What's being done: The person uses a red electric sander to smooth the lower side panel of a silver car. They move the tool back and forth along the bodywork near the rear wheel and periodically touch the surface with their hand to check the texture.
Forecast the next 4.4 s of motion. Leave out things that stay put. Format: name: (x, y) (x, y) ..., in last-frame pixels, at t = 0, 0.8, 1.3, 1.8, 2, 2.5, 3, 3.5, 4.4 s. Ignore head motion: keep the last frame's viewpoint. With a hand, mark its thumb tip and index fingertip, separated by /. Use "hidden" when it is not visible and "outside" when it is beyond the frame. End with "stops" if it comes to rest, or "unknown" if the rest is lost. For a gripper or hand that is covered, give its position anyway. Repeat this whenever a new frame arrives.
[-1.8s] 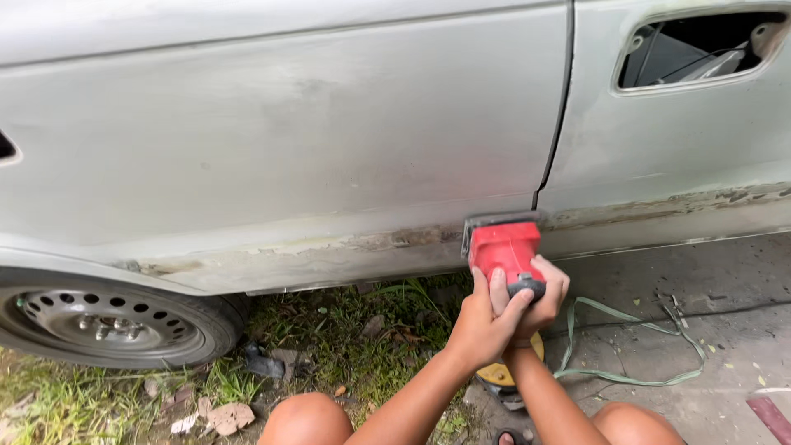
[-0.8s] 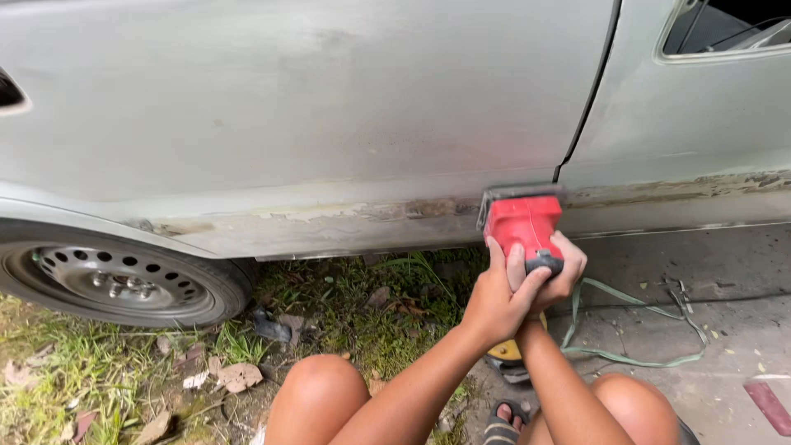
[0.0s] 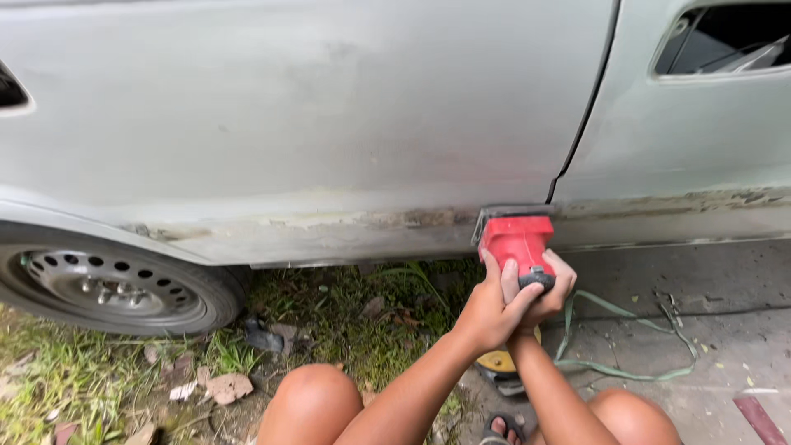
red electric sander: (515, 245) (519, 254) (524, 251) (533, 234) (529, 237) (513, 261) (525, 247) stops
left hand: (541, 286)/(488, 254) (545, 297)/(491, 262) (554, 290)/(495, 261) (561, 274)/(500, 248) (557, 280)/(496, 253) (545, 295)/(487, 271) (554, 279)/(497, 259) (522, 274)/(494, 260) (565, 289)/(505, 247)
right hand: (512, 259)/(542, 257) (519, 272)/(545, 268) (520, 267)/(549, 265) (524, 252)/(556, 249) (520, 257)/(555, 253) (504, 278)/(533, 274) (530, 272)/(542, 257) (513, 273)/(527, 249) (524, 265)/(554, 263)

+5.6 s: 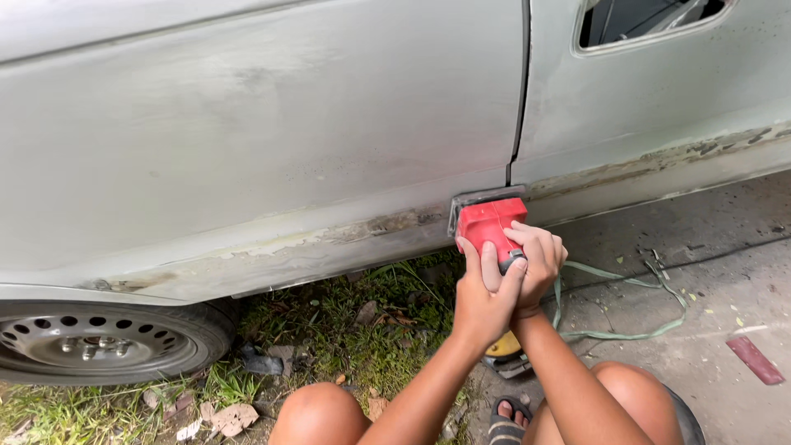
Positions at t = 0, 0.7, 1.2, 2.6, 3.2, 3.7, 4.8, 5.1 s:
red electric sander: (492, 226) (485, 232) (479, 236) (487, 211) (486, 215) (479, 228) (478, 220) (470, 239)
left hand: (526, 265)/(465, 241) (523, 261)/(460, 244) (511, 267)/(451, 248) (523, 250)/(456, 229) (524, 250)/(454, 227) (514, 261)/(452, 239) (517, 257)/(453, 232) (502, 269)/(443, 249)
right hand: (499, 244)/(501, 236) (497, 246)/(500, 249) (488, 251)/(493, 254) (494, 223)/(500, 230) (496, 223)/(501, 236) (492, 239)/(497, 250) (494, 228)/(501, 241) (489, 247)/(493, 260)

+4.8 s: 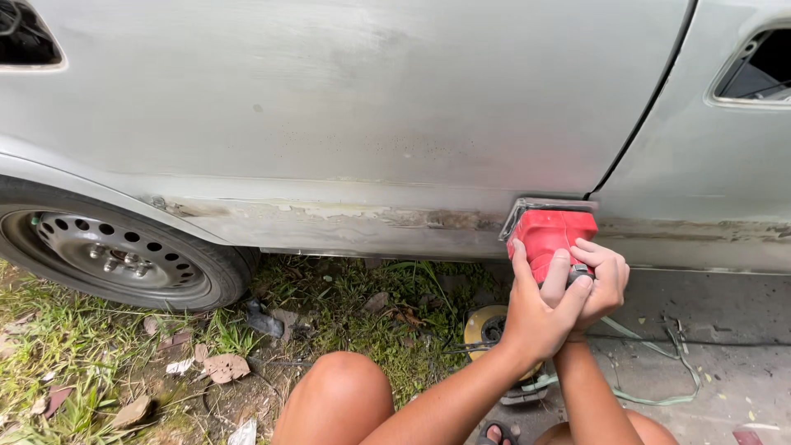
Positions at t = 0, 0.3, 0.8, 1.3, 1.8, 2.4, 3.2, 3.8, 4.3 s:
red electric sander: (551, 236) (534, 253) (526, 255) (553, 237) (558, 242) (539, 260) stops
left hand: (591, 282)/(517, 242) (566, 291)/(500, 256) (556, 291)/(493, 256) (584, 277)/(511, 239) (589, 280)/(521, 243) (558, 290)/(504, 256) (555, 286)/(504, 259) (551, 289)/(500, 260) (549, 288)/(499, 260)
right hand: (567, 248)/(570, 263) (552, 266)/(551, 280) (546, 271)/(543, 283) (569, 247)/(569, 263) (573, 257)/(576, 269) (543, 273)/(548, 281) (540, 273)/(545, 284) stops

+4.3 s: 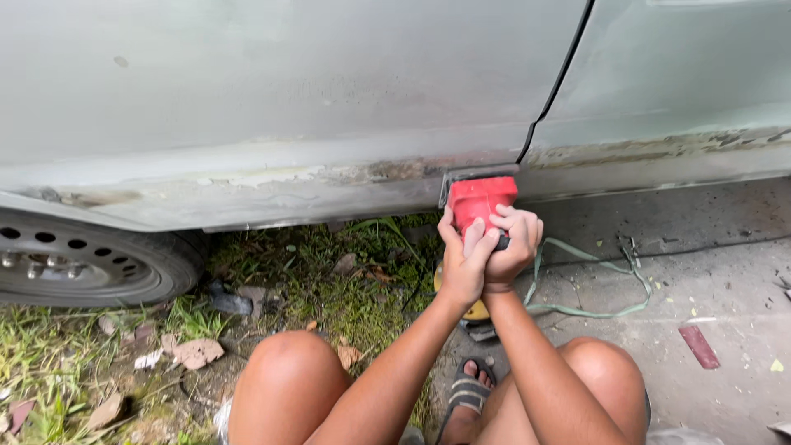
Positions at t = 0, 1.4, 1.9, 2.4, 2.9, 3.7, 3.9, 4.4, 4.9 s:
red electric sander: (481, 201) (480, 202) (482, 199) (488, 196) (489, 192) (485, 193) (491, 176) stops
left hand: (497, 228)/(448, 205) (498, 231)/(449, 211) (500, 226)/(448, 204) (510, 222)/(454, 204) (514, 218)/(455, 200) (513, 211)/(454, 198) (517, 207)/(456, 188) stops
right hand: (486, 216)/(489, 226) (486, 216)/(489, 224) (484, 214)/(493, 225) (496, 209)/(501, 219) (497, 201)/(501, 211) (504, 204)/(499, 210) (501, 192)/(503, 202) (500, 186)/(506, 196) (494, 186)/(499, 196)

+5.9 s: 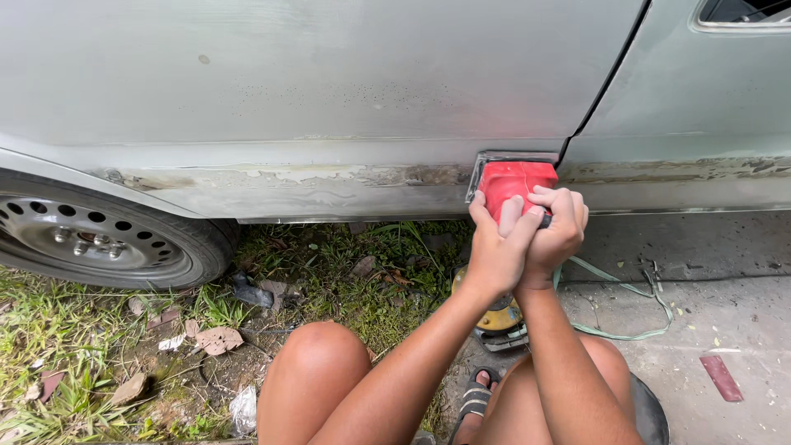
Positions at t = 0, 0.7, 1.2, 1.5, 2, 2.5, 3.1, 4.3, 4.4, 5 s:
red electric sander: (515, 185) (492, 183) (446, 184) (475, 184) (511, 188) (459, 188) (516, 188) (387, 178) (374, 176) (344, 178)
left hand: (542, 211)/(481, 194) (513, 205)/(457, 190) (455, 204)/(414, 196) (492, 205)/(441, 190) (533, 212)/(475, 195) (474, 210)/(427, 196) (542, 212)/(483, 196) (397, 214)/(363, 197) (381, 216)/(355, 195) (351, 245)/(369, 195)
right hand: (529, 199)/(528, 205) (501, 203)/(497, 204) (447, 207)/(448, 209) (480, 200)/(481, 207) (518, 200)/(520, 211) (460, 203)/(463, 210) (532, 203)/(528, 210) (386, 195)/(381, 205) (371, 191)/(367, 202) (385, 184)/(380, 207)

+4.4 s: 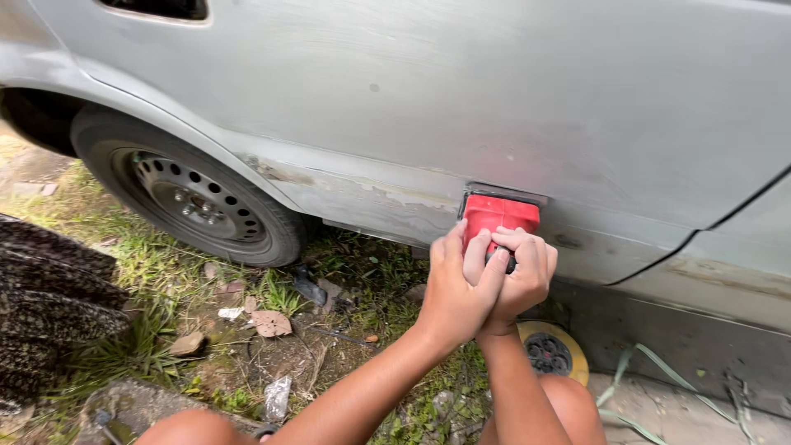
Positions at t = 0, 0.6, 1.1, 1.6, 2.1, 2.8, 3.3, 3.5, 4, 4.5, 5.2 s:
red electric sander: (501, 219) (472, 214) (406, 191) (480, 212) (432, 197) (496, 213) (444, 197) (388, 179) (522, 218) (392, 182) (483, 213)
left hand: (501, 258)/(471, 230) (476, 281)/(501, 237) (419, 216)/(423, 207) (512, 232)/(510, 228) (456, 218)/(457, 214) (521, 240)/(524, 232) (456, 226)/(463, 216) (373, 213)/(380, 203) (562, 248)/(560, 240) (381, 223)/(386, 216) (505, 245)/(505, 232)
right hand: (493, 232)/(488, 242) (507, 228)/(494, 248) (444, 213)/(426, 214) (537, 228)/(512, 237) (463, 212)/(445, 229) (538, 240)/(522, 232) (479, 223)/(463, 224) (382, 200)/(372, 204) (521, 241)/(502, 242) (381, 207)/(373, 213) (536, 249)/(516, 253)

